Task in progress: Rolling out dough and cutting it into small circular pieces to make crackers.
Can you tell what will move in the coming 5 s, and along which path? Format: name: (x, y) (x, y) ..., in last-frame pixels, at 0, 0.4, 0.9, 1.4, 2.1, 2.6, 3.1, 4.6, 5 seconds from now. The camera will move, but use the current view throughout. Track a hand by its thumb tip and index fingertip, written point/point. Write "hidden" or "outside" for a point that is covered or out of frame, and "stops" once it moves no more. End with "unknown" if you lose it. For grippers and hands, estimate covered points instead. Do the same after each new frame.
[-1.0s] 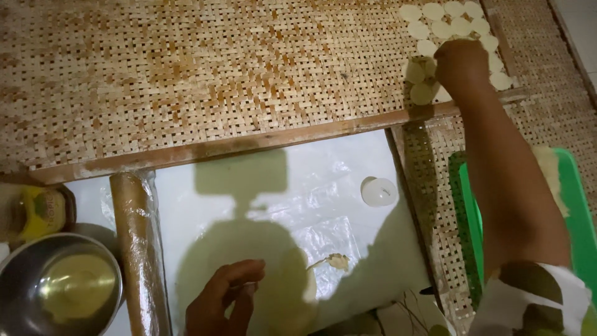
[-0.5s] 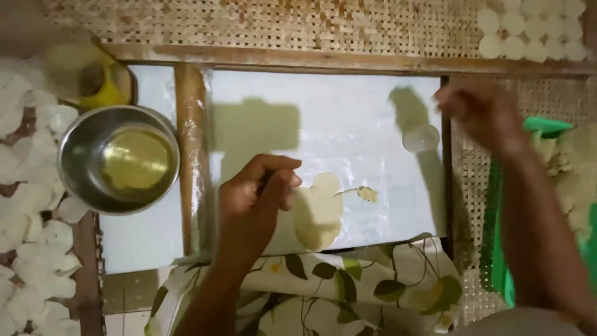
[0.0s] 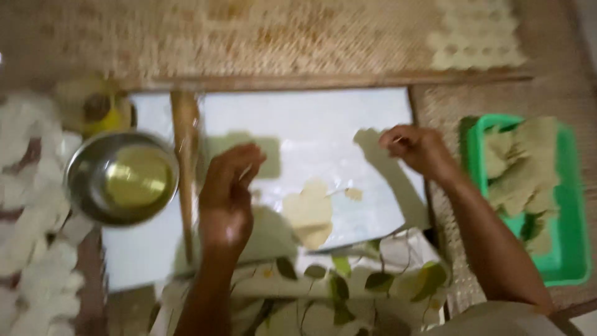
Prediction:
small round dough disc: (315, 189) (315, 189) (315, 189) (311, 189) (294, 165) (277, 141) (296, 166) (426, 18) (427, 22)
left hand: (240, 192)/(257, 158) (256, 179)/(275, 156) (249, 179)/(268, 157) (245, 181)/(264, 159) (268, 154)/(273, 149) (253, 150)/(249, 124) (276, 151)/(279, 127) (240, 202)/(252, 212) (240, 201)/(252, 207)
right hand: (389, 148)/(385, 142) (345, 175)/(336, 173) (317, 186)/(316, 181) (315, 193)/(309, 182) (291, 180)/(282, 174) (314, 178)/(291, 164) (307, 164)/(299, 154) (442, 16)/(439, 14) (442, 23)/(440, 20)

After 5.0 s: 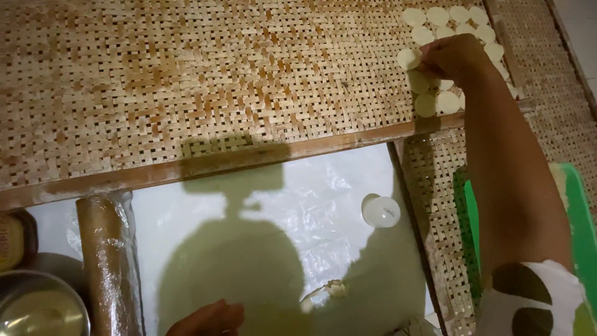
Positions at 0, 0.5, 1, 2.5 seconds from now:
left hand: (212, 309)/(229, 308) (217, 326)/(229, 314) outside outside
right hand: (426, 60)/(424, 56) (440, 56)/(438, 50) (437, 137)/(442, 133) outside

